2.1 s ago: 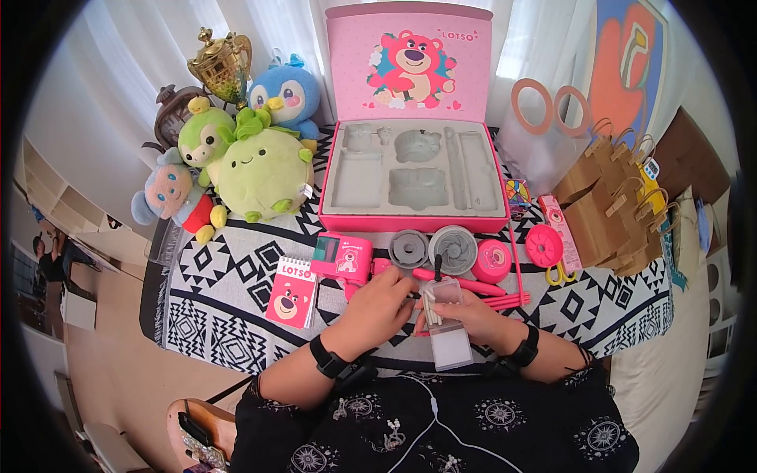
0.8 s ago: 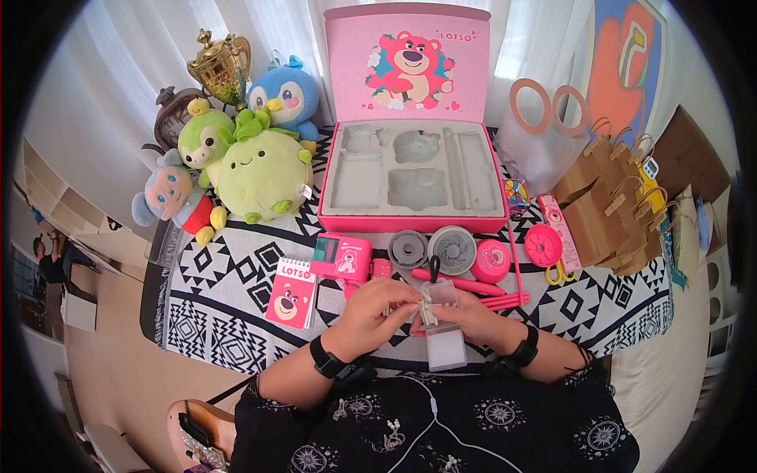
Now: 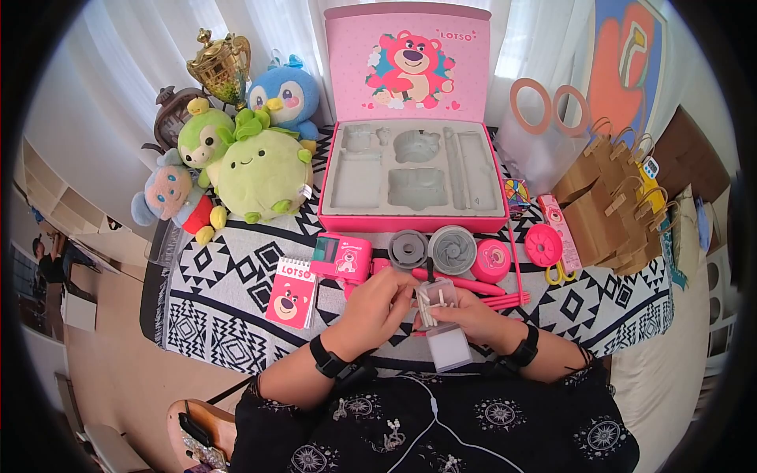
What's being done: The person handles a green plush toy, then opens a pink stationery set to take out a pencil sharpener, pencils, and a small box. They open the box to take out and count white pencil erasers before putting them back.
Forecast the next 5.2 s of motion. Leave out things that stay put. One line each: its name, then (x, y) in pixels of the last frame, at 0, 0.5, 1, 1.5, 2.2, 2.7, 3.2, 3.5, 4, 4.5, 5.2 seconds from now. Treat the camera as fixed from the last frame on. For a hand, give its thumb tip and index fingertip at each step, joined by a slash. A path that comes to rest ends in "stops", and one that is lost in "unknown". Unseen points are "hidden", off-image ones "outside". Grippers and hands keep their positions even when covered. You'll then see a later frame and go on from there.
left hand: (412, 293)/(413, 284) (406, 304)/(411, 286) (404, 303)/(411, 286) (410, 291)/(415, 280) (419, 311)/(417, 302) (421, 311)/(423, 300) (417, 305)/(417, 294) (403, 289)/(408, 282) (404, 309)/(411, 292) stops

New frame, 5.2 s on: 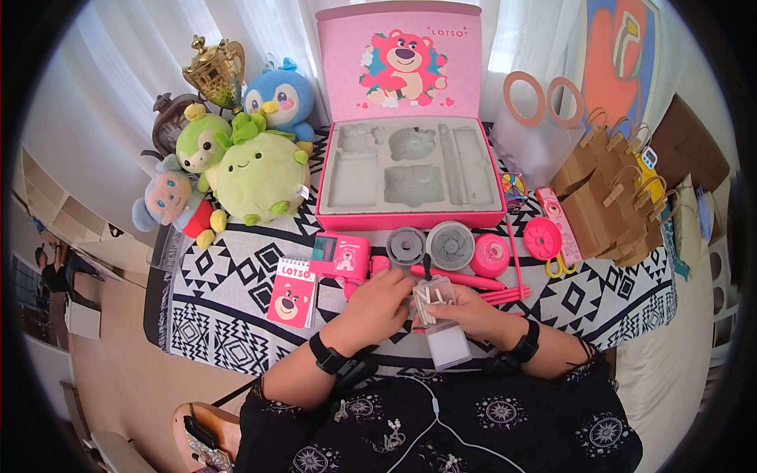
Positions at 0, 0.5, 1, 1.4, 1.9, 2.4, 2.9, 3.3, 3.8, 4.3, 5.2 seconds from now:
left hand: (404, 306)/(411, 290) (405, 307)/(410, 290) (407, 306)/(411, 290) (408, 304)/(413, 288) (409, 304)/(412, 289) (409, 305)/(411, 291) (395, 282)/(398, 273) (407, 300)/(410, 292) (413, 306)/(419, 298) (412, 299)/(419, 295) (407, 306)/(415, 282)

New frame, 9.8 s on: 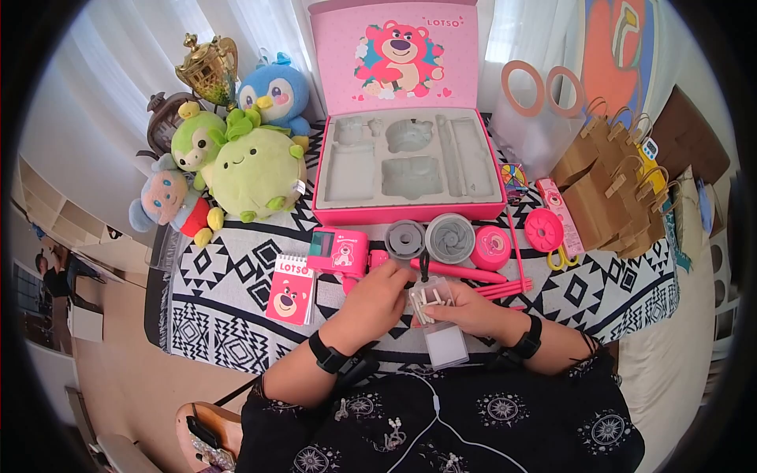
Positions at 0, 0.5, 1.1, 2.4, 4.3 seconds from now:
left hand: (403, 296)/(412, 276) (402, 283)/(407, 272) (401, 288)/(404, 282) (420, 300)/(426, 288) (404, 288)/(409, 272)
right hand: (424, 309)/(410, 304) (425, 308)/(410, 305) (424, 306)/(408, 303) (431, 295)/(416, 285) unknown

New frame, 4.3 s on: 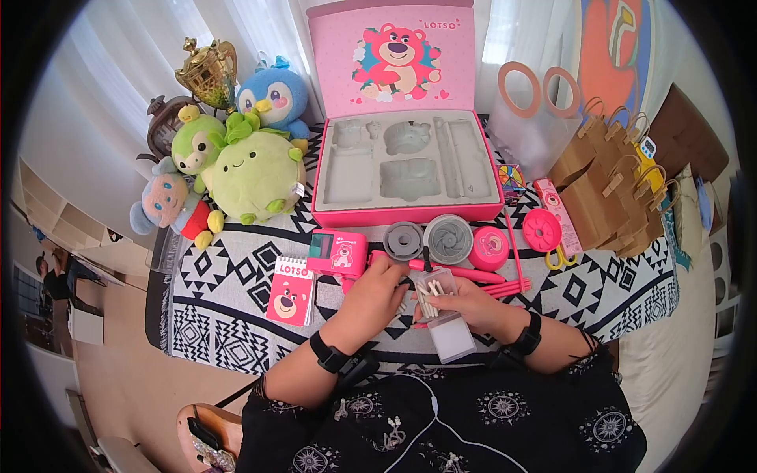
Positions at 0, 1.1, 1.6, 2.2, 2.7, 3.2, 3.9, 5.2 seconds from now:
left hand: (403, 289)/(408, 273) (402, 287)/(402, 274) (404, 288)/(410, 277) (407, 297)/(413, 294) (413, 298)/(416, 294) (408, 293)/(413, 287) (404, 296)/(413, 274) (403, 284)/(409, 275)

